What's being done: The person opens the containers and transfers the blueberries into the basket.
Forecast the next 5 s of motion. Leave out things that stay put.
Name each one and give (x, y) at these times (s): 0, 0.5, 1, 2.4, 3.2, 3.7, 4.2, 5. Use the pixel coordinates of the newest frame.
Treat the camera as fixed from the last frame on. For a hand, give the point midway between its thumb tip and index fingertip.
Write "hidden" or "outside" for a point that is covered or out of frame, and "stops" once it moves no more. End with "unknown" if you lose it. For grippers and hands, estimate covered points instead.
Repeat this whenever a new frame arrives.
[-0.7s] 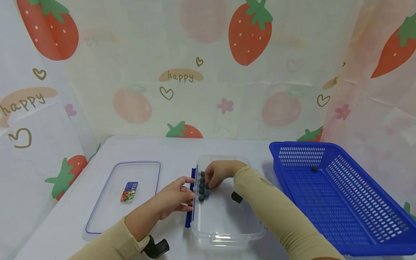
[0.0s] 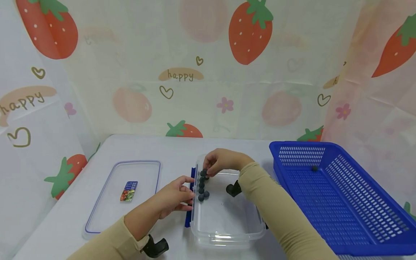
blueberry: (205, 171) (214, 151) (246, 133) (285, 148) hidden hidden (364, 225) (364, 225)
right hand: (204, 170) (213, 152) (241, 135) (279, 147) (267, 138) (239, 141) (216, 153) (202, 174)

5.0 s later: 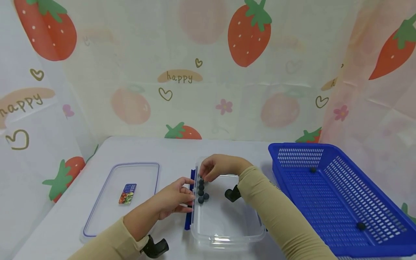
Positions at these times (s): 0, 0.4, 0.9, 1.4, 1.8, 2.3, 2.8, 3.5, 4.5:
blueberry: (206, 196) (206, 196) (206, 196) (205, 197) (203, 189) (201, 180) (209, 166) (248, 139) (286, 154)
right hand: (201, 175) (203, 183) (204, 189) (204, 192) (203, 186) (201, 177) (208, 165) (243, 140) (280, 152)

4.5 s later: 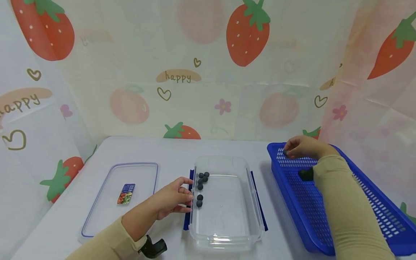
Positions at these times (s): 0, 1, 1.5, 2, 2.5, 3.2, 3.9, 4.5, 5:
right hand: (279, 151) (276, 147) (246, 144) (217, 154) (204, 168) (204, 177) (207, 182) (208, 180) (208, 170)

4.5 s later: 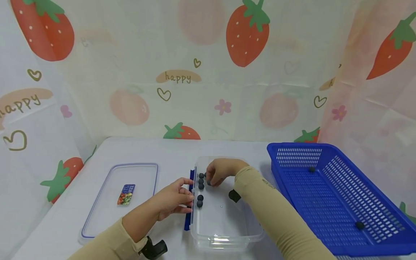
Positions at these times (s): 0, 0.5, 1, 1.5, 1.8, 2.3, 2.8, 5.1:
blueberry: (209, 183) (208, 173) (239, 148) (281, 147) (288, 152) (292, 155) hidden (309, 218)
right hand: (208, 180) (208, 170) (236, 149) (273, 147) (281, 151) (284, 154) (283, 150) (206, 176)

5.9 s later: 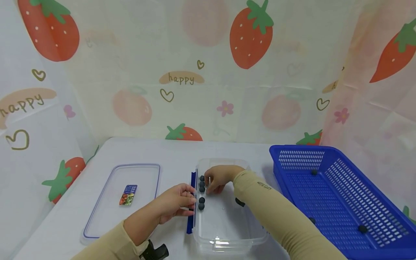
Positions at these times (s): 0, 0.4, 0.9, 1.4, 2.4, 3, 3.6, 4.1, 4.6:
blueberry: (207, 188) (209, 189) (210, 174) (233, 149) (283, 151) (288, 156) hidden hidden hidden
right hand: (205, 186) (208, 185) (209, 173) (230, 151) (276, 150) (281, 155) (278, 149) (248, 146) (215, 160)

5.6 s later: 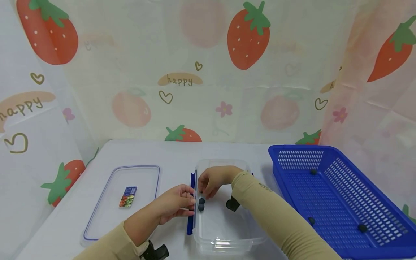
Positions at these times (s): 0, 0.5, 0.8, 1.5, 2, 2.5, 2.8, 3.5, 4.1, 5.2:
blueberry: (202, 201) (202, 201) (202, 202) (203, 198) (204, 189) (217, 164) (240, 150) (283, 150) (295, 158) hidden
right hand: (201, 190) (201, 195) (201, 196) (202, 193) (201, 183) (215, 162) (236, 150) (275, 150) (288, 158) (258, 152)

